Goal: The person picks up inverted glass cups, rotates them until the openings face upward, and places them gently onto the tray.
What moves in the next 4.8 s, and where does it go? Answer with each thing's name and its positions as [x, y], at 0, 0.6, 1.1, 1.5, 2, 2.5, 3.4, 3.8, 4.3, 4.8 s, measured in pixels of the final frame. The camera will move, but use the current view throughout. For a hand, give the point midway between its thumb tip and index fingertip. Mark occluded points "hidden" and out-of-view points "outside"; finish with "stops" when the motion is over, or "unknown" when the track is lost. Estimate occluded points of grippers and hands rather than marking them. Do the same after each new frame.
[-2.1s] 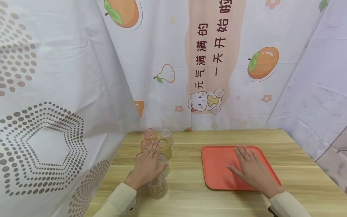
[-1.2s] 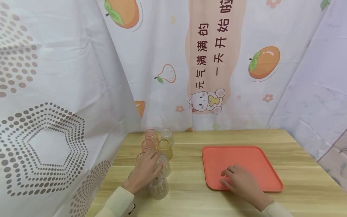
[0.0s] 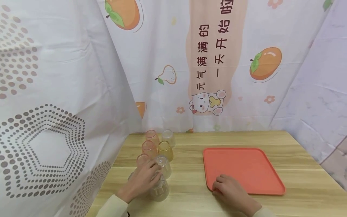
clear glass cup: [159, 190] [159, 190] [159, 189] [159, 189] [160, 189] [161, 189] [167, 188] [171, 186] [176, 183] [179, 183]
left hand: [159, 174] [160, 181] [160, 183] [160, 184] [160, 184] [161, 184] [166, 184] [170, 182] [174, 180] [177, 179]

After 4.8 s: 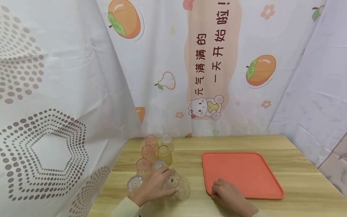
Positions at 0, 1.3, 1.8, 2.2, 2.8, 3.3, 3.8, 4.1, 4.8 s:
clear glass cup: [178, 186] [189, 183] [190, 182] [190, 182] [197, 179] [205, 174] [208, 171] [211, 170] [217, 166]
left hand: [176, 183] [184, 179] [185, 180] [186, 180] [188, 185] [188, 189] [194, 189] [198, 189] [203, 191]
right hand: [213, 200] [204, 189] [203, 186] [202, 185] [207, 182] [213, 176] [216, 174] [218, 173] [224, 170]

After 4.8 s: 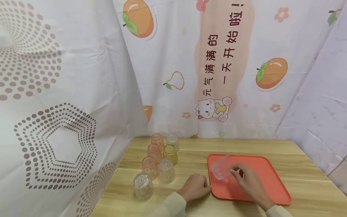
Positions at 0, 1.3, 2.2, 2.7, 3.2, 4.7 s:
clear glass cup: [223, 168] [245, 164] [256, 161] [260, 161] [260, 160] [263, 158]
right hand: [230, 172] [251, 170] [262, 166] [265, 164] [264, 163] [265, 161]

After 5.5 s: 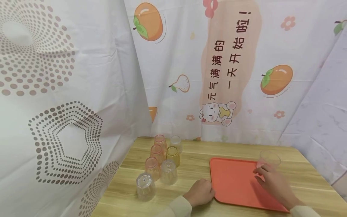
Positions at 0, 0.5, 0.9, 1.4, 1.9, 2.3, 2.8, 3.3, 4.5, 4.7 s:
left hand: [210, 196] [211, 196] [211, 195] [211, 196] [208, 195] [198, 189] [178, 181] [161, 177] [146, 182] [147, 183]
right hand: [253, 177] [240, 191] [230, 199] [219, 204] stops

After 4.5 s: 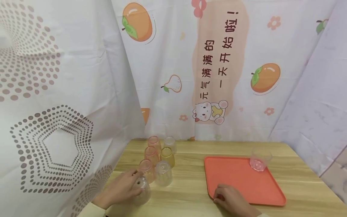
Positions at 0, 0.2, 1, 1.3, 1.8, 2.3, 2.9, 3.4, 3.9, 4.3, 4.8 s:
clear glass cup: [142, 190] [141, 191] [143, 192] [147, 191] [153, 189] [159, 190] [168, 190] [171, 188] [176, 189] [182, 190] [184, 190]
left hand: [141, 185] [141, 186] [142, 189] [144, 187] [152, 185] [158, 188] [164, 186] [168, 185] [172, 186] [175, 186] [178, 187]
right hand: [213, 205] [214, 204] [214, 205] [214, 204] [214, 205] [214, 205] [215, 204] [213, 203] [204, 201] [200, 198] [198, 197]

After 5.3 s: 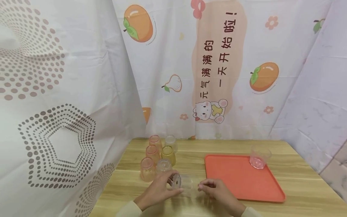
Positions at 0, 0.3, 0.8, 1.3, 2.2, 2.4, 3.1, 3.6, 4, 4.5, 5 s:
clear glass cup: [185, 184] [187, 185] [197, 184] [205, 179] [212, 175] [213, 174] [220, 172] [226, 170] [230, 170] [240, 169] [250, 169]
left hand: [180, 184] [182, 184] [184, 183] [189, 189] [198, 192] [200, 193] [206, 195] stops
right hand: [198, 188] [199, 187] [206, 184] [212, 179] [217, 177] [218, 176] [227, 175] [233, 173] [237, 173] [247, 173] [256, 175]

